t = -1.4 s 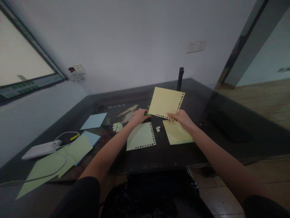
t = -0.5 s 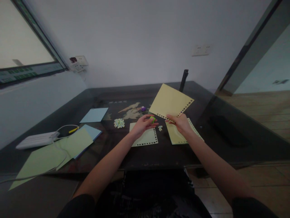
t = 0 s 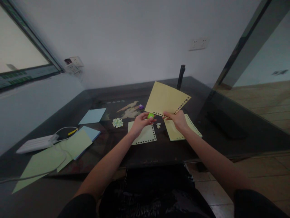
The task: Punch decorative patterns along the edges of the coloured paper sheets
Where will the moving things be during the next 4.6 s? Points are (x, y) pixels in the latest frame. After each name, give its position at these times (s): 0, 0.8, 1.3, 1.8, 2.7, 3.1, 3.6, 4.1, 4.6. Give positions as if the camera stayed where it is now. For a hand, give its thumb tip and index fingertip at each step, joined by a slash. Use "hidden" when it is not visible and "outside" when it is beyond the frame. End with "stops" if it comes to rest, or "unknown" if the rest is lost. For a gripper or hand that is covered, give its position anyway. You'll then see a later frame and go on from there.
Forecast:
yellow perforated paper sheet: (166, 100) (166, 100) (165, 101) (162, 103) stops

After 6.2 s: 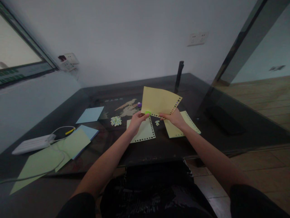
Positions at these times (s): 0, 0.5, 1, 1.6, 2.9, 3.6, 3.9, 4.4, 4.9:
yellow perforated paper sheet: (160, 102) (160, 102) (160, 102) (159, 102) (165, 97) (165, 96) (165, 97) (164, 97) (176, 90)
green craft punch: (147, 113) (147, 112) (147, 112) (148, 113) (156, 120) (155, 121) (154, 120) (151, 117) (148, 113)
left hand: (149, 115)/(149, 113) (150, 114)/(150, 113) (149, 114)/(150, 112) (150, 115)/(150, 113) (157, 125)/(158, 116) (156, 126)/(158, 118) (156, 124)/(157, 117) (150, 114)/(153, 113) (151, 115)/(150, 111)
right hand: (159, 115)/(159, 108) (159, 115)/(159, 108) (159, 115)/(159, 108) (159, 115)/(159, 108) (164, 110)/(164, 106) (164, 110)/(164, 107) (164, 109)/(164, 107) (163, 109)/(163, 106) (175, 99)/(174, 99)

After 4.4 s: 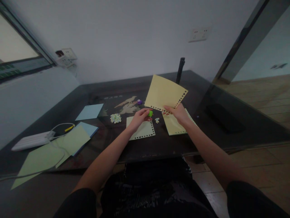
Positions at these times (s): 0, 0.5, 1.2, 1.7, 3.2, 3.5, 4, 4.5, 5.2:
yellow perforated paper sheet: (164, 94) (177, 86) (204, 96) (201, 99) (180, 119) stops
green craft punch: (150, 114) (148, 111) (161, 107) (160, 103) stops
left hand: (150, 111)/(152, 110) (151, 113)/(150, 108) (161, 109)/(162, 106) (159, 106)/(162, 102) (167, 125)/(167, 124) (168, 126)/(168, 125) (169, 127)/(169, 125) (169, 128)/(169, 126) (142, 113)/(143, 113)
right hand: (163, 107)/(163, 104) (176, 96)/(174, 96) (199, 106)/(198, 105) (198, 108)/(196, 107) (189, 118)/(189, 111) (190, 119)/(189, 113) (190, 119)/(191, 116) (191, 120)/(190, 116) (185, 112)/(184, 112)

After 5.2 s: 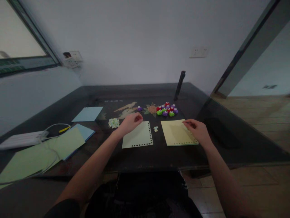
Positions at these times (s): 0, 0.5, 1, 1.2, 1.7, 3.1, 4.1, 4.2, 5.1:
pale green perforated paper sheet: (138, 135) (137, 135) (139, 136) (139, 135) (134, 122) (122, 103) (138, 109) (138, 109) (143, 112)
purple craft punch: (140, 109) (140, 109) (140, 109) (140, 109) hidden hidden (154, 124) (155, 124) (153, 126)
left hand: (142, 120)/(142, 120) (131, 128)/(132, 122) (131, 129)/(132, 124) (131, 129)/(131, 124) (125, 116)/(124, 116) (129, 114)/(129, 113) (142, 123)/(141, 126) (142, 124)/(142, 126) (145, 126)/(144, 130)
right hand: (185, 123)/(183, 123) (147, 125)/(146, 119) (146, 126)/(146, 122) (146, 126)/(146, 122) (145, 120)/(146, 119) (140, 112)/(138, 108) (155, 126)/(153, 121) (155, 126)/(154, 121) (151, 129)/(153, 125)

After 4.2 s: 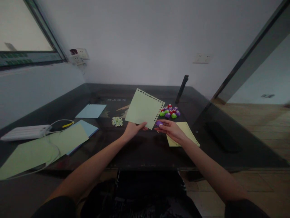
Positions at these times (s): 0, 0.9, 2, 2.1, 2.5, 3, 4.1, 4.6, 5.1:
left hand: (147, 123)/(145, 126) (149, 126)/(148, 129) (149, 127)/(148, 132) (149, 127)/(148, 132) (149, 127)/(148, 132) (149, 127)/(148, 132) (149, 127)/(149, 133) (151, 127)/(150, 131) (150, 125)/(149, 129)
right hand: (159, 126)/(158, 122) (155, 129)/(156, 126) (154, 130)/(155, 126) (154, 130)/(155, 126) (154, 130)/(155, 126) (155, 130)/(155, 126) (155, 130)/(156, 126) (156, 128)/(158, 125) (156, 127)/(156, 123)

